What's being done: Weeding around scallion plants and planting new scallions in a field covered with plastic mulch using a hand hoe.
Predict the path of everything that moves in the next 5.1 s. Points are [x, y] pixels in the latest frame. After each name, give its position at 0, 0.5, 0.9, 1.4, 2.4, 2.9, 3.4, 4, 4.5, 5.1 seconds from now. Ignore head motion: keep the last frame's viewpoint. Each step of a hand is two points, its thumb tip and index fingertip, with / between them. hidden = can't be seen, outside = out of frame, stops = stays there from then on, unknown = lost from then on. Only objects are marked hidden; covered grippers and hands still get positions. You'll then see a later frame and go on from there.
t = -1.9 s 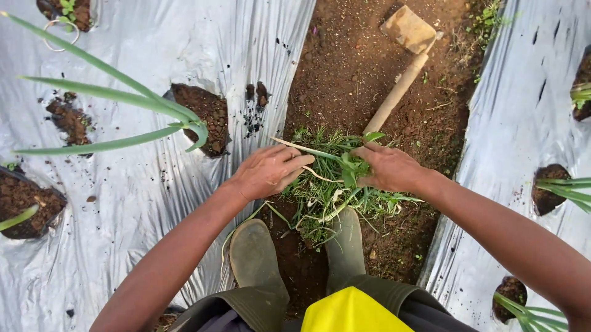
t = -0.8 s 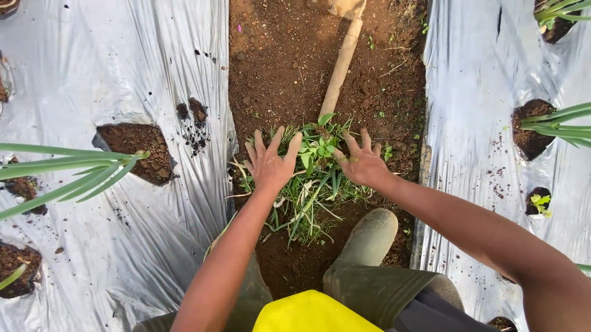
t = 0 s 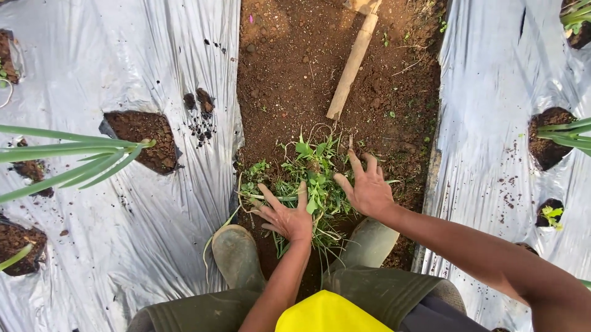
pile of pulled weeds and scallion leaves: [309, 189] [296, 193] [294, 195] [294, 175] [296, 61] stops
loose green scallion leaf: hidden hidden hidden hidden [285, 255] [324, 168] [343, 163] hidden hidden hidden
left hand: [305, 183]/[259, 184] [295, 200]/[265, 178] [280, 183]/[256, 165] [285, 175]/[264, 165] [239, 199]/[232, 195] [242, 201]/[242, 203] [288, 140]/[289, 143] [298, 64]/[291, 41] [267, 16]/outside outside
right hand: [335, 173]/[351, 154] [298, 188]/[302, 172] [312, 257]/[291, 219] [319, 196]/[292, 204] [279, 238]/[276, 235] [348, 166]/[353, 158] [369, 153]/[369, 150] [358, 87]/[359, 96] [391, 128]/[386, 113] [382, 102]/[393, 110]

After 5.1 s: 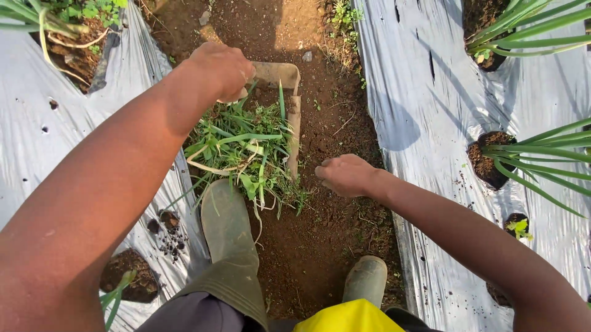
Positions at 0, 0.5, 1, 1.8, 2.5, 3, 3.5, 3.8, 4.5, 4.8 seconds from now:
small tuft of grassy weeds: [346, 17] [346, 17] [346, 17] [346, 17] [346, 17] [350, 18] [356, 2] [339, 17] [340, 19] outside
left hand: [243, 95]/[242, 86] [237, 38]/[247, 35] [206, 43]/[213, 44] outside [333, 56]/[337, 43] [332, 56]/[335, 45] [332, 59]/[335, 47] [331, 58]/[335, 46] [330, 16]/[332, 3] [326, 27]/[330, 8]
right hand: [324, 177]/[335, 185] [285, 109]/[288, 115] [312, 46]/[318, 47] [350, 38]/[347, 22] [357, 76]/[351, 60] [355, 26]/[362, 10] outside [344, 8]/[342, 9] [349, 10]/[337, 2] outside

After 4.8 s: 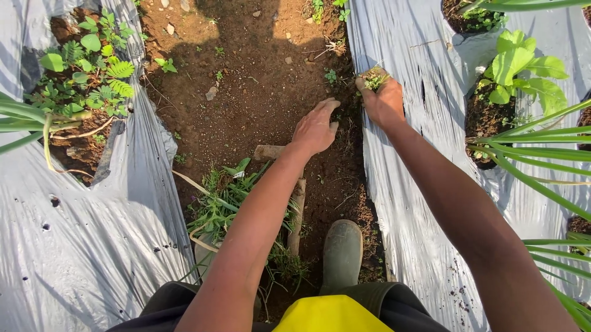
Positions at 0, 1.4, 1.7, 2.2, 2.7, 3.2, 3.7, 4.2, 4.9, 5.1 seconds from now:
small tuft of grassy weeds: [373, 82] [338, 86] [340, 117] [332, 118] [341, 110] [335, 102] [332, 108] [252, 158] hidden hidden
left hand: [335, 123]/[339, 104] [329, 135]/[335, 114] [317, 127]/[322, 117] [318, 128]/[321, 119] [329, 136]/[332, 117] [330, 140]/[330, 123] [318, 138]/[320, 126] [201, 120]/[196, 124] [72, 95]/[63, 84] [83, 85]/[74, 79]
right hand: [360, 87]/[374, 89] [338, 94]/[340, 76] [338, 129]/[343, 118] [339, 128]/[344, 117] [347, 117]/[351, 108] [341, 108]/[341, 99] [338, 116]/[338, 100] [253, 176]/[251, 149] [286, 235]/[294, 218] [279, 231]/[301, 212]

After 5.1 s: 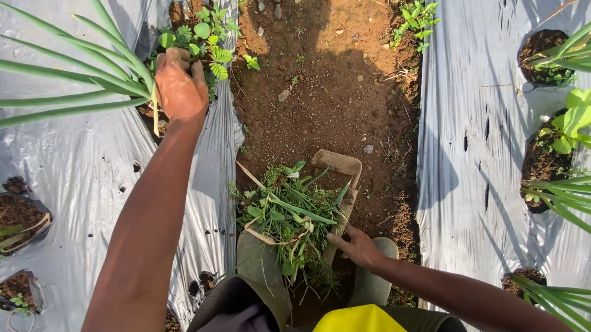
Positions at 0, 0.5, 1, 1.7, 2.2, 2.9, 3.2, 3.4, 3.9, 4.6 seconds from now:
hand hoe with wooden handle: [347, 203] [362, 169] [267, 74] [246, 80] [246, 78] [252, 66] [256, 65] [283, 79] [319, 97] [318, 97]
weed sprig with fern-like leaves: [218, 63] [186, 49] [182, 58] [172, 63] [171, 62] [176, 58] [177, 55] [185, 56] hidden hidden
left hand: [191, 66]/[187, 59] [175, 63]/[166, 69] [185, 75]/[184, 80] [185, 76]/[185, 80] [185, 78]/[186, 82] [187, 78]/[188, 83] [187, 77]/[187, 81] [204, 83]/[200, 91] [230, 123]/[228, 122] [208, 89]/[203, 93]
right hand: [330, 236]/[346, 222] [357, 207]/[357, 209] [270, 119]/[272, 127] [249, 120]/[257, 117] [248, 119]/[255, 116] [248, 112]/[256, 110] [256, 112]/[265, 113] [281, 116]/[281, 128] [325, 120]/[329, 119] [324, 117]/[327, 118]

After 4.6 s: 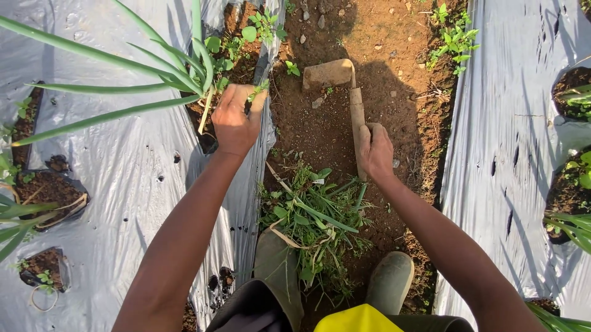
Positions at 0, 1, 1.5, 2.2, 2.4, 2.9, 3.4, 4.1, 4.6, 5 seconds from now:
bunch of broad-leaved weeds: [260, 29] [260, 29] [250, 34] [249, 34] [251, 36] [237, 40] [235, 45] [248, 44] [243, 48] [239, 47]
left hand: [265, 91]/[258, 94] [260, 101]/[258, 79] [261, 99]/[257, 75] [261, 98]/[256, 75] [260, 98]/[255, 75] [260, 99]/[256, 86] [260, 101]/[255, 83] [263, 103]/[256, 83] [264, 117]/[258, 87] [262, 103]/[256, 87]
right hand: [364, 127]/[364, 129] [293, 78]/[292, 74] [263, 35]/[258, 30] [261, 25]/[263, 29] [261, 32]/[268, 32] [234, 59]/[241, 29] [234, 65]/[227, 54] [234, 49]/[251, 38] [231, 55]/[240, 51] [232, 61]/[242, 46]

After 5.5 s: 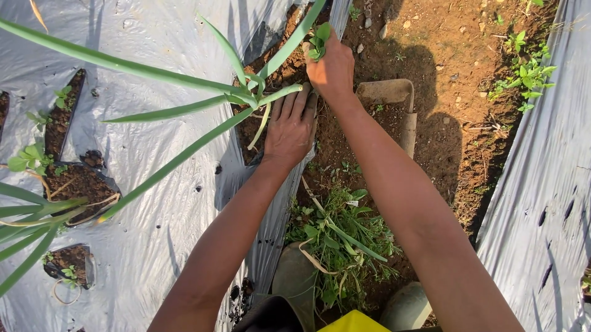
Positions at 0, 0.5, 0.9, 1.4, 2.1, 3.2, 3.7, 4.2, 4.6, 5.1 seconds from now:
bunch of broad-leaved weeds: [319, 41] [315, 27] [329, 105] hidden hidden hidden hidden hidden hidden hidden
dried pale scallion leaf: [260, 128] [260, 128] [260, 128] [236, 130] [277, 134] [280, 158] [281, 173] [299, 159] [277, 163] [292, 140]
left hand: [313, 116]/[315, 93] [315, 114]/[314, 93] [314, 124]/[313, 100] [278, 136]/[269, 140] [252, 111]/[232, 85] [250, 106]/[233, 80] [248, 104]/[236, 85] [253, 113]/[233, 99] [267, 139]/[259, 136] [254, 125]/[251, 117]
right hand: [309, 58]/[321, 31] [311, 45]/[317, 17] [320, 117]/[324, 114] [287, 152]/[285, 145] [291, 115]/[287, 109] [270, 102]/[284, 84] [261, 114]/[270, 96] [287, 115]/[281, 125] [265, 120]/[267, 122] [269, 126]/[279, 118]

